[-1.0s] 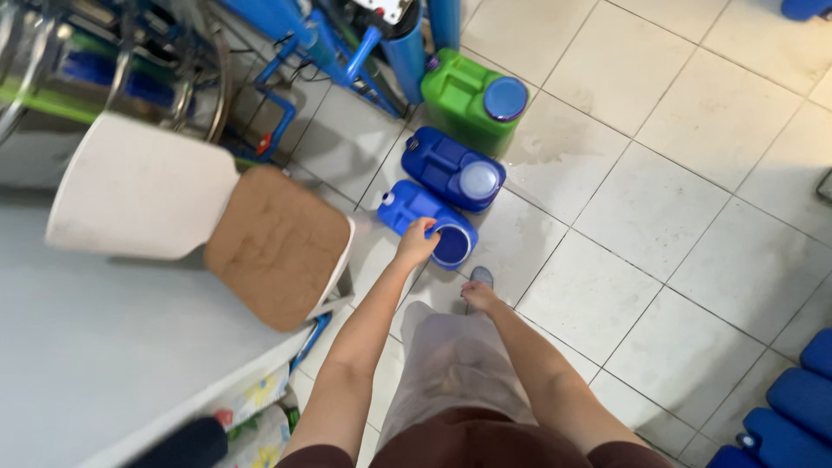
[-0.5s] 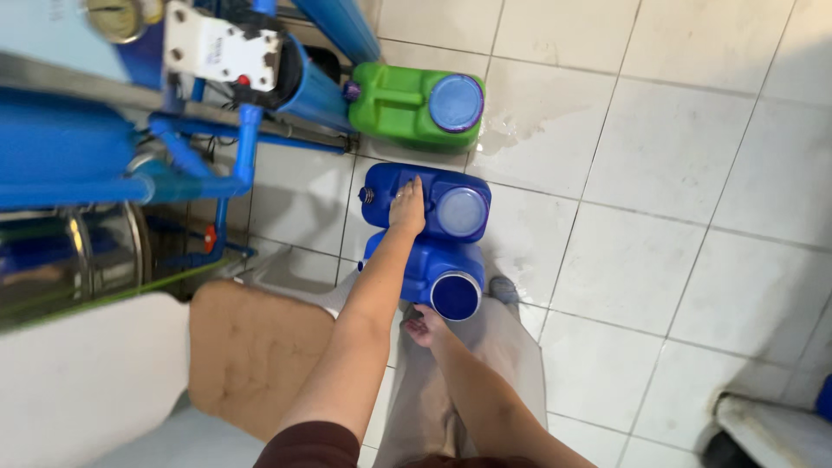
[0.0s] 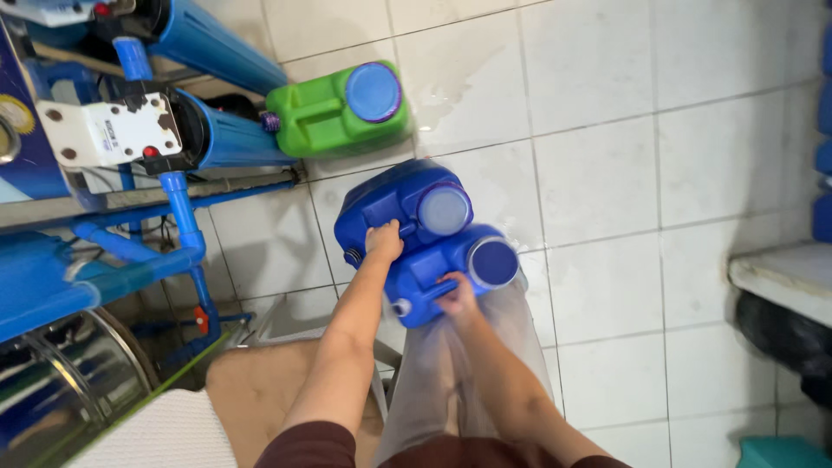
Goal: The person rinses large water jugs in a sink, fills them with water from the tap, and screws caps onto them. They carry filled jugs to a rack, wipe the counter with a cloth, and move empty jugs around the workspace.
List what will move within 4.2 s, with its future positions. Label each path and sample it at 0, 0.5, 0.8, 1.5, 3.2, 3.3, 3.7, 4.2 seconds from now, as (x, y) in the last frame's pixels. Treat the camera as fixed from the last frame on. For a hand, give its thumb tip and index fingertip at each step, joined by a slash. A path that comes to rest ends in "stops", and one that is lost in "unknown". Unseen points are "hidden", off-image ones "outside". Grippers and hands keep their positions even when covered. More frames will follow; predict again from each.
dark blue jug with pale cap: (400, 212) (506, 336) outside outside hidden hidden hidden hidden
bright blue jug with white-rimmed mouth: (449, 273) (617, 410) outside outside hidden hidden hidden hidden
left hand: (402, 236)/(397, 220) (498, 349)/(499, 324) outside outside (458, 460)/(455, 435) (424, 448)/(420, 423) (389, 343)/(386, 323) (356, 138)/(331, 110)
right hand: (438, 260)/(434, 260) (622, 439)/(623, 429) outside outside unknown

